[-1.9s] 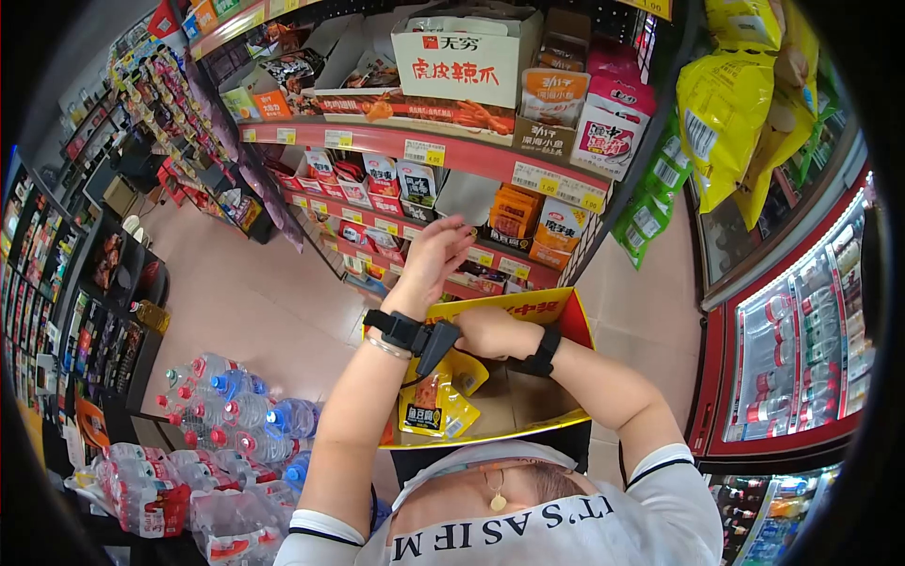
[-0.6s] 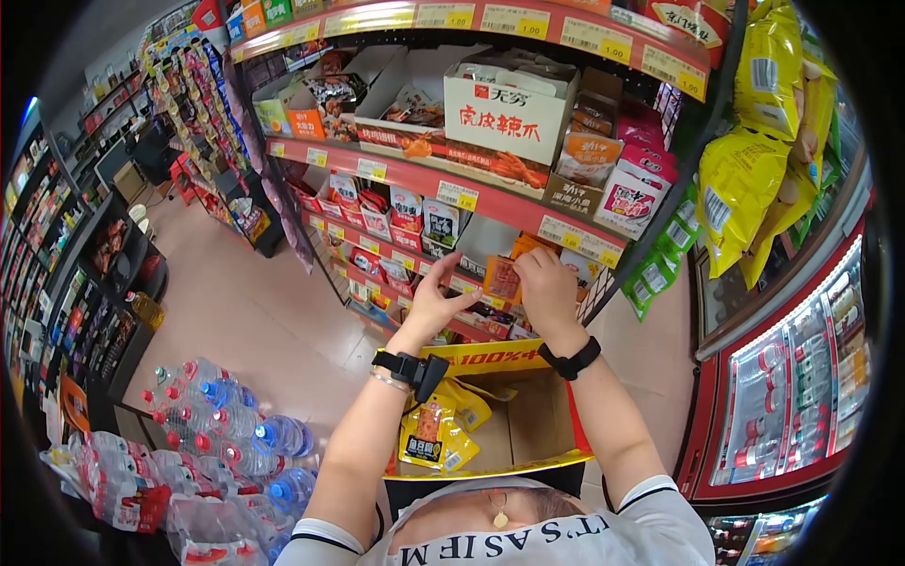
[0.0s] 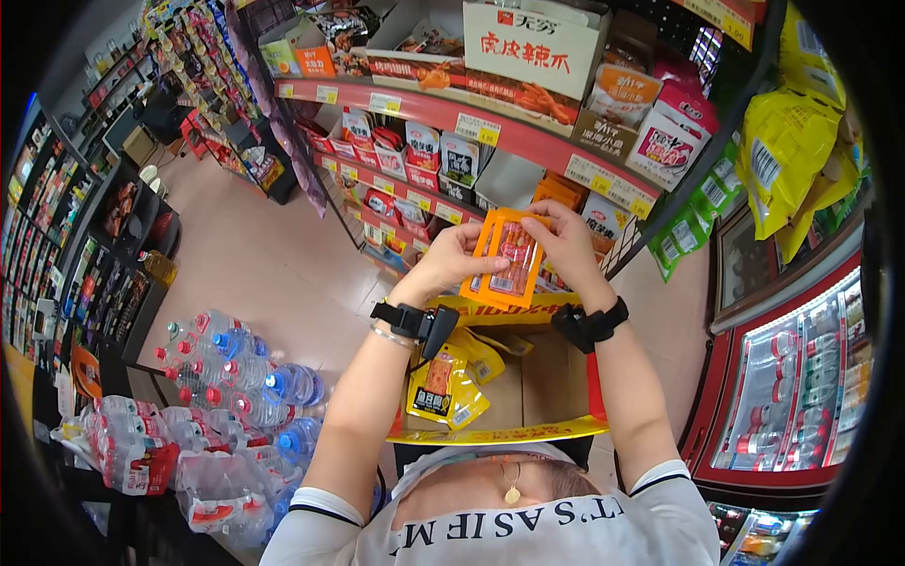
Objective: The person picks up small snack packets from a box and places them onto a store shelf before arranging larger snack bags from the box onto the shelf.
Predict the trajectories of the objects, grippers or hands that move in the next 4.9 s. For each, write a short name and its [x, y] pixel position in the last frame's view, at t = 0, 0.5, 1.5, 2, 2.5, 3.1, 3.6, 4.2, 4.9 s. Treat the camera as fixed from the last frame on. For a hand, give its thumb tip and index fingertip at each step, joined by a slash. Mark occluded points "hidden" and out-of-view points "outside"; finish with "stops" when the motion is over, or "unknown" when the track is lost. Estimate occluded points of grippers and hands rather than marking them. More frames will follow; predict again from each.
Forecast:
orange snack packets: [506, 259] [513, 307] [470, 378] [470, 378] [470, 378] [470, 378] hidden hidden hidden
orange snack packets: hidden [554, 204] [544, 202] [544, 203] [502, 251] [507, 266] [486, 374] [465, 386] [465, 386]
left hand: [505, 262]/[508, 238] [479, 228]/[490, 236] [483, 237]/[491, 239] [483, 235]/[487, 231] [497, 247]/[504, 239] [480, 224]/[493, 237] [468, 221]/[479, 222] [493, 246]/[500, 244] [516, 271]/[519, 268]
right hand: [525, 220]/[523, 222] [516, 282]/[512, 270] [559, 203]/[556, 177] [552, 210]/[558, 203] [514, 232]/[516, 223] [519, 253]/[516, 245] [496, 359]/[470, 351] [505, 295]/[503, 289] [606, 245]/[600, 210]

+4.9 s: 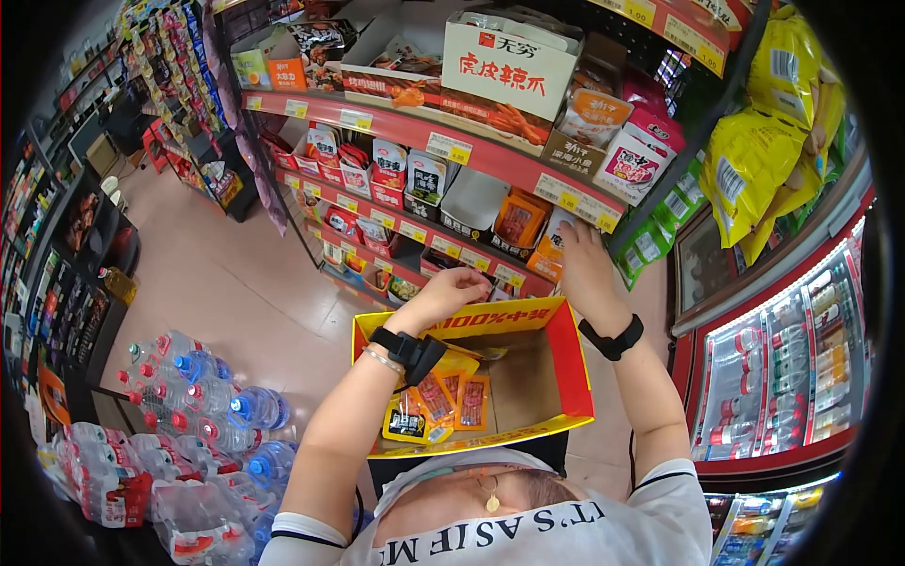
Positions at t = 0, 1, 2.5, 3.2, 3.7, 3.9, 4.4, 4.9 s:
orange and white konjac snack pouches: [556, 242] [549, 241] [499, 349] [474, 402] stops
orange and white konjac snack pouches: hidden hidden [554, 237] [554, 237] [554, 237] [547, 238] [553, 239] [508, 289]
left hand: [485, 287]/[488, 284] [482, 286]/[484, 284] [506, 332]/[517, 307] [479, 278]/[480, 268] [475, 279]/[477, 272] [473, 279]/[474, 271] [471, 277]/[471, 271] [487, 272]/[495, 272]
right hand: [573, 258]/[567, 225] [564, 248]/[564, 235] [540, 314]/[521, 299] [533, 288]/[519, 258] [556, 248]/[561, 208] [560, 242]/[561, 219] [576, 235]/[573, 229] [552, 263]/[548, 256]

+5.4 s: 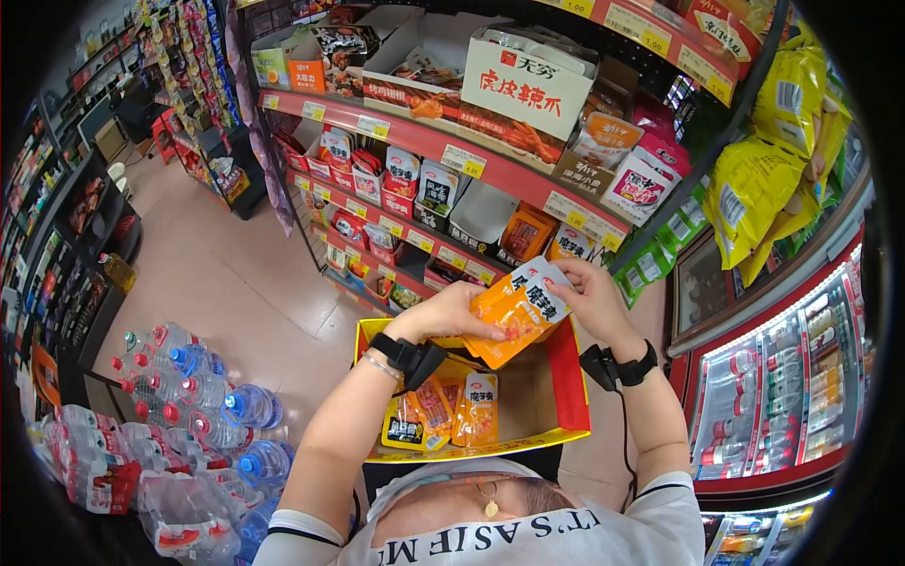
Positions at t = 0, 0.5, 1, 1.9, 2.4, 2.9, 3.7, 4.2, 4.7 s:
orange and white konjac snack pouches: [518, 311] [516, 355] [462, 398] stops
orange and white konjac snack pouch: [571, 248] [571, 248] [571, 248] [561, 253] [538, 288] [503, 388] stops
orange snack packets: [526, 232] [526, 232] [526, 232] [526, 232] [526, 232] [526, 232] [523, 232] [503, 240] [482, 276]
left hand: [502, 337]/[505, 313] [491, 288]/[494, 286] [483, 290]/[485, 287] [480, 293]/[483, 290] [477, 288]/[480, 285] [475, 287]/[477, 281] [477, 287]/[480, 283] [475, 271]/[454, 243] [467, 271]/[495, 286]
right hand: [549, 288]/[546, 271] [539, 326]/[525, 310] [540, 289]/[533, 258] [572, 259]/[571, 255] [569, 275]/[571, 273] [525, 292]/[521, 282] [528, 247]/[534, 237] [524, 241]/[532, 231] [500, 264]/[495, 247]

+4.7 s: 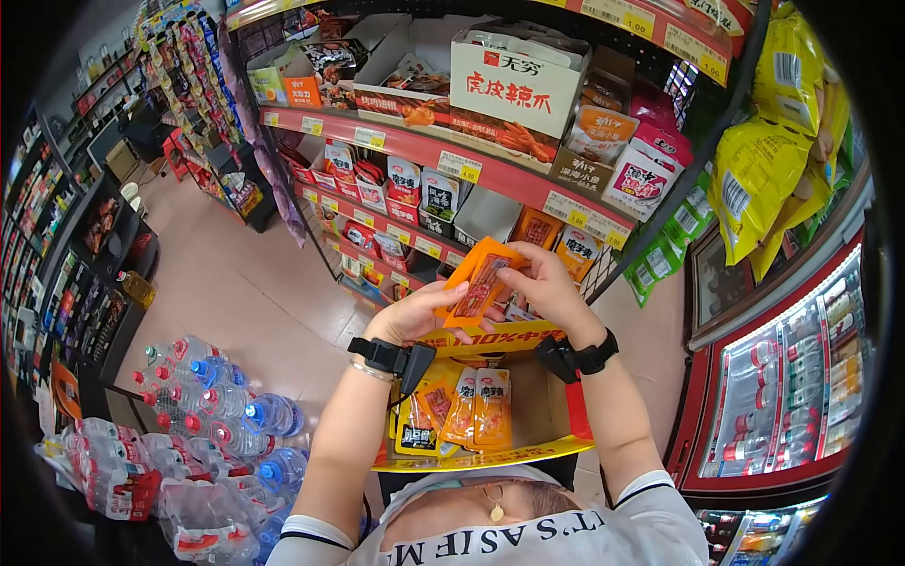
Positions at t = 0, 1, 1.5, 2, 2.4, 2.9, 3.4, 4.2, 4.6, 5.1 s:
orange snack packets: [479, 283] [483, 278] [488, 286] [496, 312] [467, 413] stops
orange and white konjac snack pouch: [577, 250] [577, 250] [577, 250] [577, 250] [577, 250] [567, 256] [559, 260] [499, 380] [487, 409] [487, 409]
left hand: [464, 278]/[496, 292] [471, 285]/[487, 279] [482, 308]/[488, 288] [453, 260]/[477, 273] [468, 282]/[476, 286] [473, 287]/[477, 290] stops
right hand: [499, 269]/[494, 252] [512, 257]/[508, 250] [506, 266]/[508, 244] [501, 282]/[499, 265] [482, 313]/[473, 305] [554, 241]/[564, 214] [571, 246]/[567, 242] [507, 339]/[499, 324] [503, 319]/[502, 297] [566, 245]/[572, 222]

